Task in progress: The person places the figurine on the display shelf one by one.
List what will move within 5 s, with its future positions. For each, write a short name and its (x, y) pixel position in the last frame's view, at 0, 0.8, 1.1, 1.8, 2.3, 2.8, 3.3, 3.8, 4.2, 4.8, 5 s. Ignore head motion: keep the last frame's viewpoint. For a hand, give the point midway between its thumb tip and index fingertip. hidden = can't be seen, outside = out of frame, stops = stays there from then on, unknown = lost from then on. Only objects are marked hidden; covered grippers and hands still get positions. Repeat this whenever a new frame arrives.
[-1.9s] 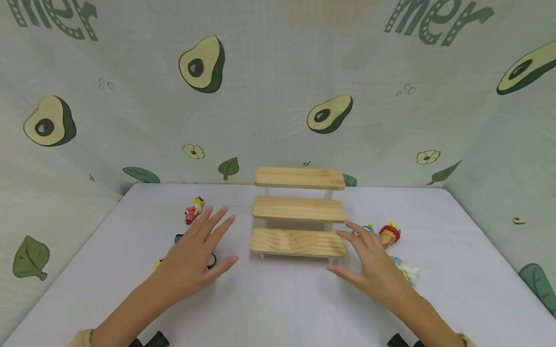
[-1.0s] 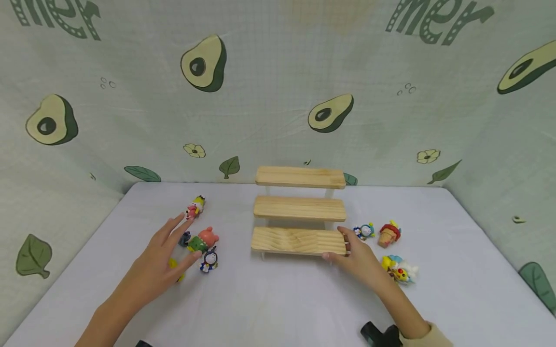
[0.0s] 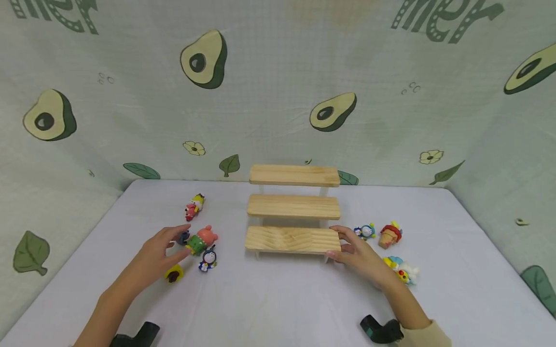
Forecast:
pink figurine in green outfit: (202, 241) (204, 238) (203, 240) (202, 238) (207, 227) (214, 218) (227, 219) (239, 221) (248, 233) (283, 229) (296, 228)
left hand: (189, 242) (205, 243) (205, 246) (204, 243) (211, 228) (219, 217) (228, 215) (236, 217) (257, 227) (287, 229) (299, 228)

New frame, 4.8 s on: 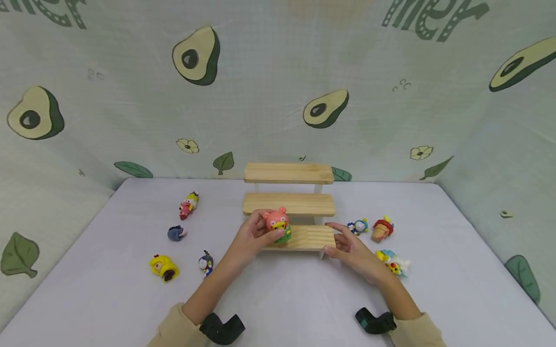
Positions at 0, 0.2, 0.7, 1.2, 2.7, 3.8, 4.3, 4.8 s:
pink figurine in green outfit: (278, 226) (291, 224) (313, 227) (318, 230) stops
left hand: (282, 226) (295, 224) (320, 226) (323, 230) (319, 234) (245, 226) (209, 244) (202, 253)

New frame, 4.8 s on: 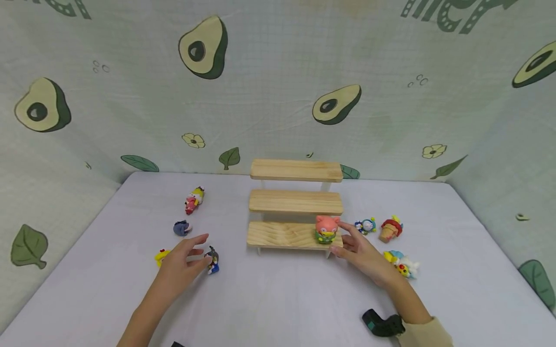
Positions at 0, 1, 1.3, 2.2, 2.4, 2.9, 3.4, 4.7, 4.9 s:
dark-hooded figurine with white face: (212, 260) (214, 259) (216, 261) (213, 259) (212, 257) (214, 250) (233, 245) (290, 230) (294, 228)
left hand: (207, 250) (213, 256) (215, 259) (213, 255) (212, 253) (214, 246) (236, 242) (296, 230) (300, 229)

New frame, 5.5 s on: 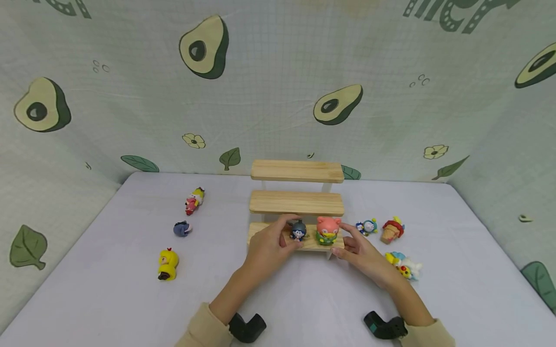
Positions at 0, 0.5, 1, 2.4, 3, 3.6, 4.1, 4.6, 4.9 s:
yellow-haired girl figurine: (168, 264) (168, 264) (168, 264) (168, 264) (168, 264) (168, 264) (168, 264) (170, 264) (181, 263)
left hand: (304, 234) (300, 234) (300, 233) (298, 234) (264, 215) (184, 235) (148, 254) (162, 256) (171, 262)

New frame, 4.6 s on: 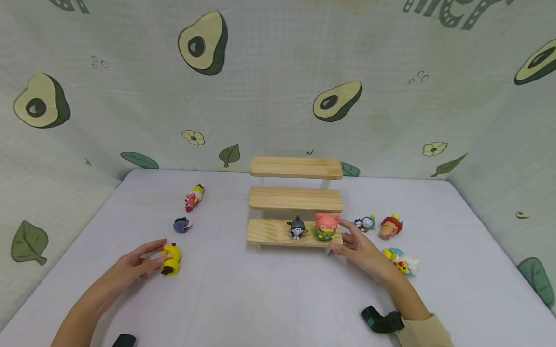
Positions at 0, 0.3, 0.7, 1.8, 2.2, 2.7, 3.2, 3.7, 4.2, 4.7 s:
yellow-haired girl figurine: (170, 259) (181, 259) (184, 258) (182, 257) (185, 247) (205, 235) (236, 228) (261, 224) (270, 226) (271, 226)
left hand: (162, 252) (171, 258) (177, 262) (175, 265) (182, 259) (203, 245) (236, 237) (260, 232) (270, 234) (271, 234)

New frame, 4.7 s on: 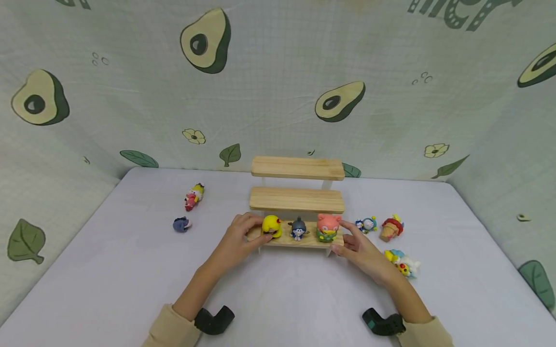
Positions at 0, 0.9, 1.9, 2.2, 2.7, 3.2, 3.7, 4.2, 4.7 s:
left hand: (272, 234) (272, 234) (255, 223) (236, 216) (200, 209) (180, 214) stops

